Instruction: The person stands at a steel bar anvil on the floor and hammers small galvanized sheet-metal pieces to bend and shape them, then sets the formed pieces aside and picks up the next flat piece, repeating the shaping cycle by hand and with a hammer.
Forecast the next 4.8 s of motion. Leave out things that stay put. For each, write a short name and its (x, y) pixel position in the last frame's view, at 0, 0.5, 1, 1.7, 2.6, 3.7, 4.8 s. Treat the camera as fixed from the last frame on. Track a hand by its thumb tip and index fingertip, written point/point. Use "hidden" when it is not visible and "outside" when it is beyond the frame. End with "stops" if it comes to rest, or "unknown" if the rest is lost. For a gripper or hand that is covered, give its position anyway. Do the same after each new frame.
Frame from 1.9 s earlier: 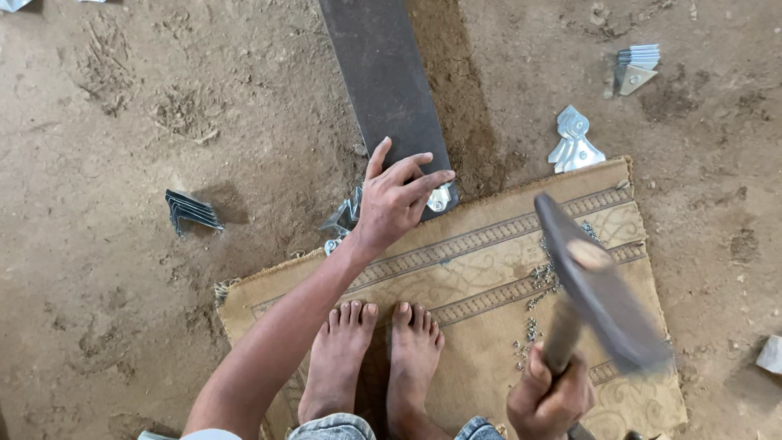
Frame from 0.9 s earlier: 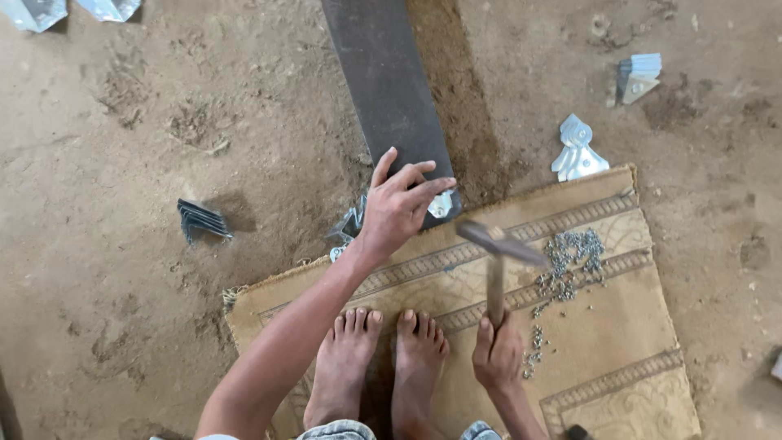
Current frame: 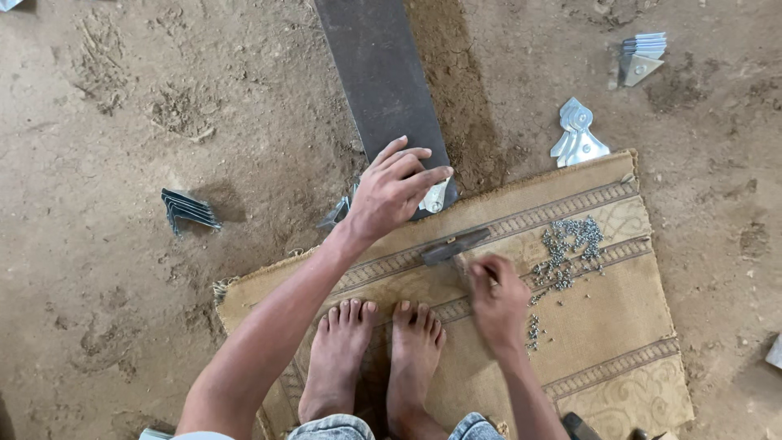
wooden-handled hammer: (466, 271) (469, 281) (496, 273) (485, 256) (461, 286) (459, 283) (509, 280)
galvanized metal bracket: (325, 253) (325, 253) (325, 253) (325, 253) (325, 253) (356, 289) (415, 197)
left hand: (434, 182)/(450, 170) (429, 176)/(442, 161) (426, 179)/(442, 164) (423, 178)/(441, 165) (235, 222)/(230, 215) (349, 278)/(343, 270) (412, 188)/(431, 174)
right hand: (477, 270)/(478, 271) (478, 317)/(498, 305) (493, 320)/(496, 317) (477, 310)/(486, 308) (544, 341)/(549, 345) (460, 325)/(481, 314) (518, 351)/(533, 337)

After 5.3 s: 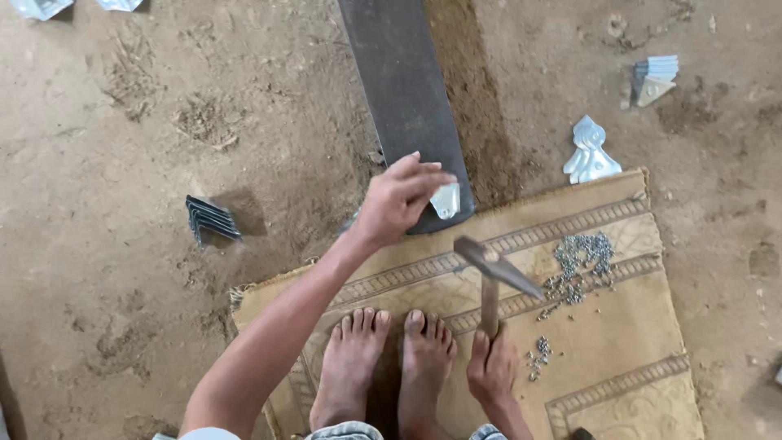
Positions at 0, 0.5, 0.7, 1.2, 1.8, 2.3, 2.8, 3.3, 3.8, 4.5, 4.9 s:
wooden-handled hammer: (491, 291) (475, 312) (475, 312) (471, 299) (514, 291) (489, 261) (522, 284) (484, 292) (484, 292) (485, 296) (486, 298)
galvanized metal bracket: hidden hidden hidden hidden hidden hidden hidden hidden hidden (333, 175) (448, 205)
left hand: (431, 185)/(448, 171) (450, 190)/(459, 176) (443, 204)/(454, 196) (447, 193)/(460, 180) (445, 199)/(461, 188) (444, 193)/(461, 186) (443, 194)/(458, 186) (342, 225)/(349, 197) (250, 217)/(245, 208) (335, 191)/(334, 181) (435, 195)/(445, 186)
right hand: (475, 331)/(478, 328) (545, 324)/(547, 320) (535, 311)/(537, 305) (465, 316)/(488, 296) (507, 330)/(507, 332) (503, 330)/(511, 325) (506, 327)/(510, 320) (535, 333)/(546, 326) (550, 359)/(555, 361) (446, 233)/(452, 224) (501, 339)/(508, 337)

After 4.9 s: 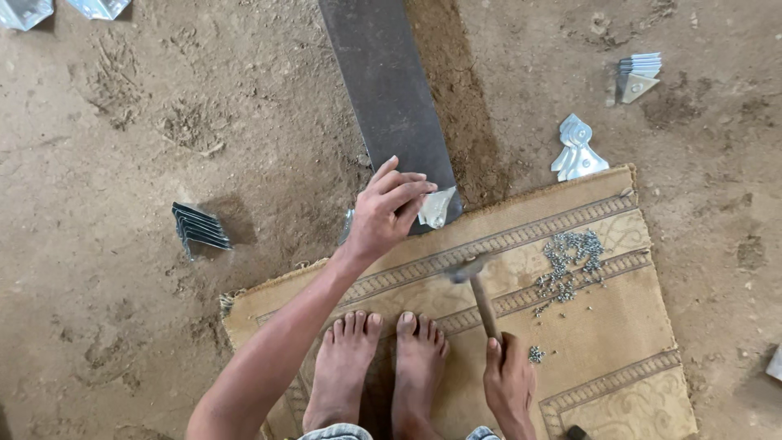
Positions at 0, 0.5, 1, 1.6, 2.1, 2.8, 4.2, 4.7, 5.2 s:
wooden-handled hammer: (479, 297) (472, 260) (475, 259) (492, 297) (492, 297) (526, 287) (449, 270) stops
galvanized metal bracket: (435, 207) (430, 205) (431, 202) (446, 204) (436, 187) (434, 200) (245, 268) hidden hidden
left hand: (423, 197)/(431, 188) (421, 197)/(429, 190) (422, 193)/(431, 185) (441, 190)/(449, 181) (424, 181)/(435, 160) (425, 192)/(444, 176) (224, 260)/(233, 211) (291, 222)/(271, 196) (307, 246)/(300, 231)
right hand: (493, 337)/(501, 334) (485, 322)/(493, 317) (487, 312)/(493, 305) (546, 317)/(548, 310) (439, 234)/(443, 230) (517, 358)/(517, 348) (535, 296)/(544, 299) (551, 307)/(556, 314) (553, 305)/(558, 299)

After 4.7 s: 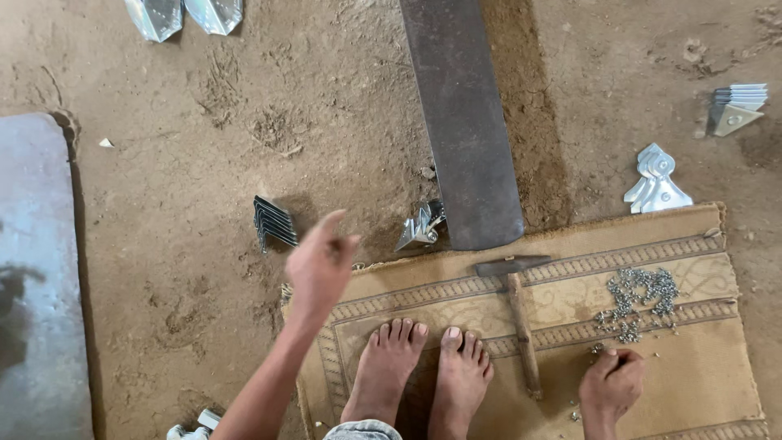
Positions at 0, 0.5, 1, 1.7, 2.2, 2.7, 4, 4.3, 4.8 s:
wooden-handled hammer: (519, 309) (519, 309) (519, 309) (568, 307) (538, 278) (667, 410) (524, 315) (556, 306) (619, 280)
galvanized metal bracket: hidden (379, 260) (498, 229) (497, 222) (497, 220) (494, 222) (502, 212) (501, 220) (501, 221)
left hand: (360, 231)/(346, 206) (368, 254)/(363, 239) (482, 221)/(489, 210) (490, 211)/(502, 202) (488, 209)/(498, 201) (487, 211)/(498, 202) (496, 201)/(510, 183) (497, 210)/(518, 195) (497, 211)/(518, 198)
right hand: (610, 349)/(615, 358) (613, 347)/(619, 342) (505, 265)/(521, 248) (551, 364)/(548, 367) (540, 360)/(547, 363) (592, 378)/(584, 368) (511, 346)/(537, 330) (547, 388)/(542, 380) (595, 380)/(594, 364)

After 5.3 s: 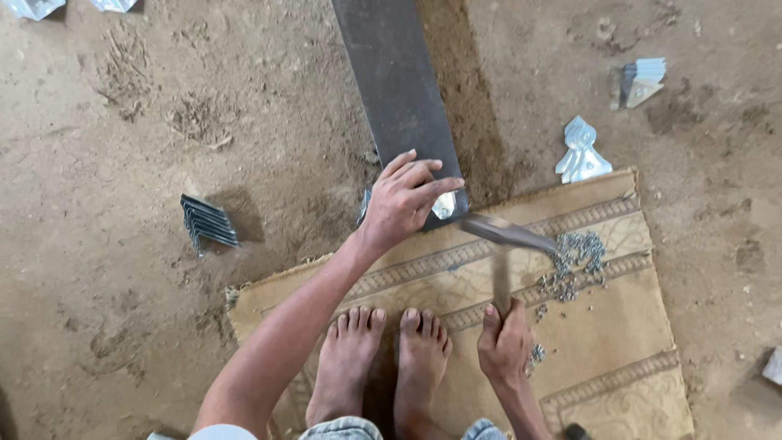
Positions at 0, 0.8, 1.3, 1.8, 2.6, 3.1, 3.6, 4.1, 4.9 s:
wooden-handled hammer: (502, 266) (466, 281) (466, 281) (466, 281) (481, 253) (585, 373) (476, 310) stops
galvanized metal bracket: hidden hidden (353, 221) (426, 200) (439, 205) (439, 204) (460, 210) (440, 208) (438, 181)
left hand: (438, 194)/(456, 186) (204, 245)/(182, 198) (340, 219)/(336, 209) (409, 192)/(414, 179) (431, 196)/(436, 188) (430, 194)/(435, 186) (443, 187)/(488, 165) (433, 199)/(455, 183) (429, 175)/(433, 149)
right hand: (490, 307)/(499, 302) (533, 353)/(540, 359) (551, 342)/(553, 340) (446, 247)/(456, 237) (499, 334)/(501, 336) (522, 338)/(524, 326) (557, 322)/(559, 316) (542, 293)/(545, 298) (446, 228)/(448, 226)

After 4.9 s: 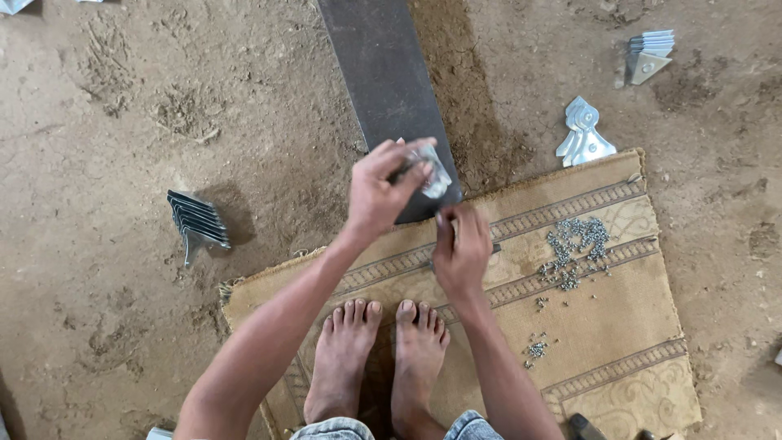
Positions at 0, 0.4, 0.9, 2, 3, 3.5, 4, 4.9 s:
wooden-handled hammer: (489, 254) (489, 254) (532, 302) (598, 399) (469, 291) stops
galvanized metal bracket: (431, 172) (432, 191) (434, 193) (433, 193) (200, 222) hidden hidden hidden
left hand: (422, 166)/(426, 139) (429, 179)/(441, 160) (427, 185)/(443, 166) (429, 182)/(445, 167) (206, 240)/(204, 211) (207, 208)/(210, 207) (214, 210)/(221, 199) (387, 258)/(379, 243)
right hand: (442, 220)/(444, 217) (454, 277)/(471, 258) (518, 353)/(516, 344) (574, 384)/(584, 356) (538, 339)/(543, 339) (542, 344)/(545, 343) (494, 323)/(496, 318) (447, 281)/(430, 286)

